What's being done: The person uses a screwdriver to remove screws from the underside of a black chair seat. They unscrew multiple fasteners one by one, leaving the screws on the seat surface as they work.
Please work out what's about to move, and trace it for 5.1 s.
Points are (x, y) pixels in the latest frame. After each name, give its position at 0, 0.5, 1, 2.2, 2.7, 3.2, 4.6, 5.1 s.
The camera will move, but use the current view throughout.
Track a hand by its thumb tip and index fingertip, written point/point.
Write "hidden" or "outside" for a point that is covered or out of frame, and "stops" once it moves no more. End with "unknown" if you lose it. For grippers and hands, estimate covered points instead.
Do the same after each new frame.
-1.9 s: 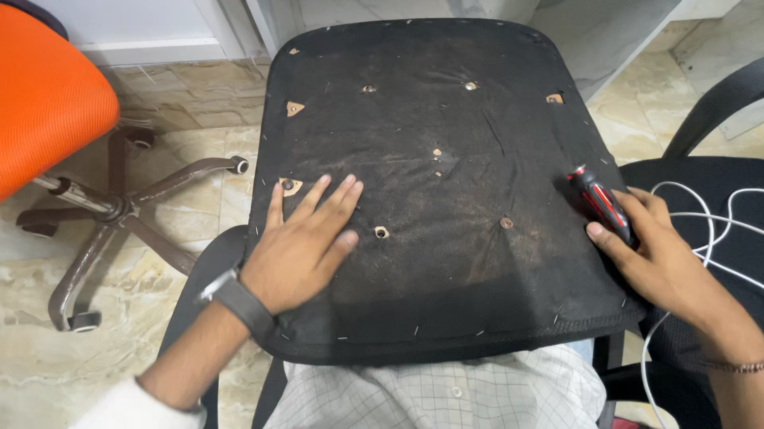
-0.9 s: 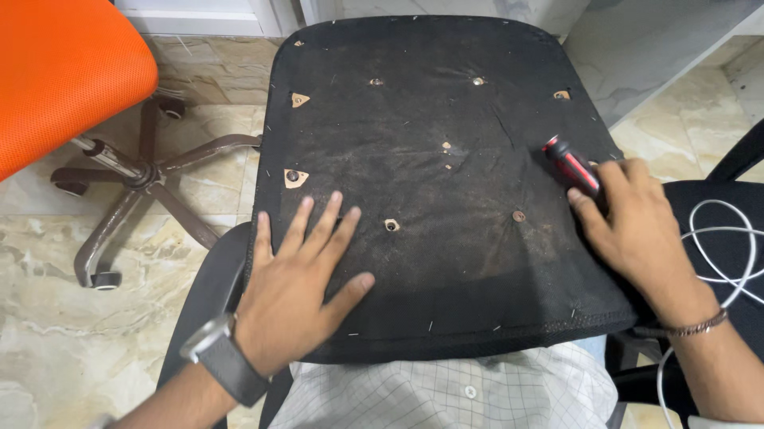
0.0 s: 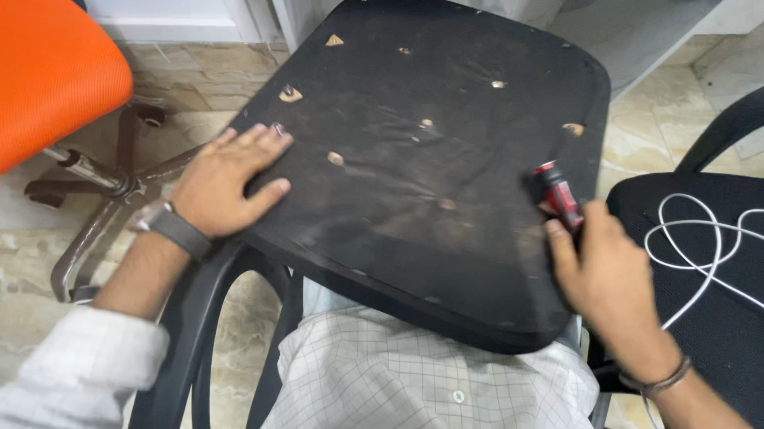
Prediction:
black chair seat: (424, 161) (428, 155) (421, 161) (420, 177) (432, 200) (432, 192) (421, 195) (395, 195)
red and black screwdriver: (561, 200) (576, 191) (619, 150) (609, 145) (607, 158) (617, 100) (589, 163) (559, 139)
black screw: (278, 129) (266, 119) (254, 109) (346, 188) stops
left hand: (289, 188)/(286, 136) (292, 146)/(283, 102) (273, 161)/(260, 119) (283, 144)/(243, 148) (304, 173)/(256, 135) (370, 199)/(338, 136) (484, 237)/(479, 229) (470, 229)/(464, 224)
right hand: (550, 222)/(580, 225) (558, 215)/(589, 205) (595, 162)/(588, 171) (591, 156)/(595, 169) (592, 177)/(619, 186) (586, 127)/(583, 129) (538, 189)/(538, 168) (525, 169)/(509, 155)

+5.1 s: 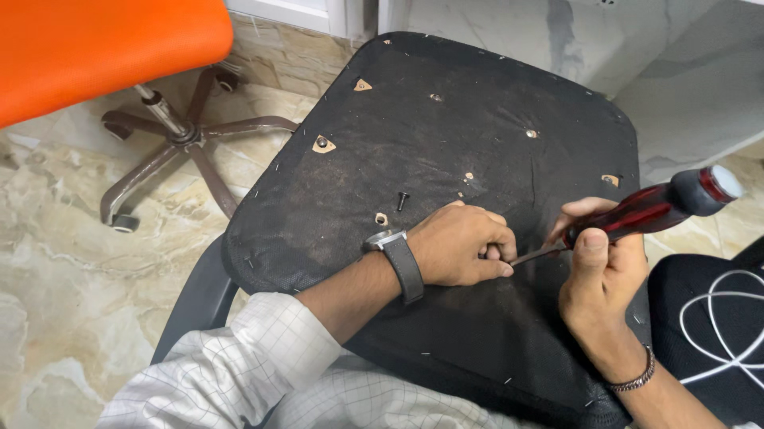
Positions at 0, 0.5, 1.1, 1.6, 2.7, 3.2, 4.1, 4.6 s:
red and black screwdriver: (633, 213) (619, 208) (610, 209) (598, 207) (609, 217) (580, 214) (586, 191) (580, 208)
right hand: (589, 234)/(572, 214) (561, 229)/(601, 191) (566, 236)/(558, 217) (549, 240)/(575, 199) (523, 253)/(531, 247) (513, 260)/(523, 250) (526, 253)/(521, 246) (518, 257)/(525, 251)

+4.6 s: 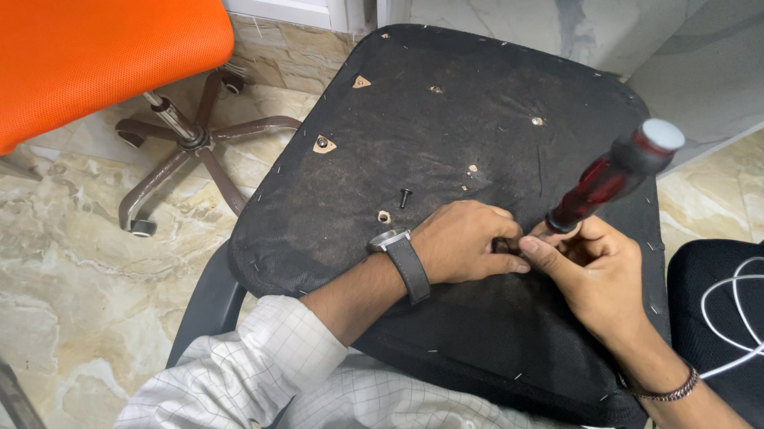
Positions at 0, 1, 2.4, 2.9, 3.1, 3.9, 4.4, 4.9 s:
red and black screwdriver: (594, 191) (593, 158) (594, 170) (589, 162) (580, 154) (613, 176) (600, 191) (628, 216)
right hand: (531, 244)/(539, 238) (547, 227)/(529, 224) (533, 240)/(529, 236) (527, 235)/(540, 214) (529, 234)/(537, 232) (538, 232)/(545, 232) (531, 241)/(532, 234) (541, 242)/(540, 228)

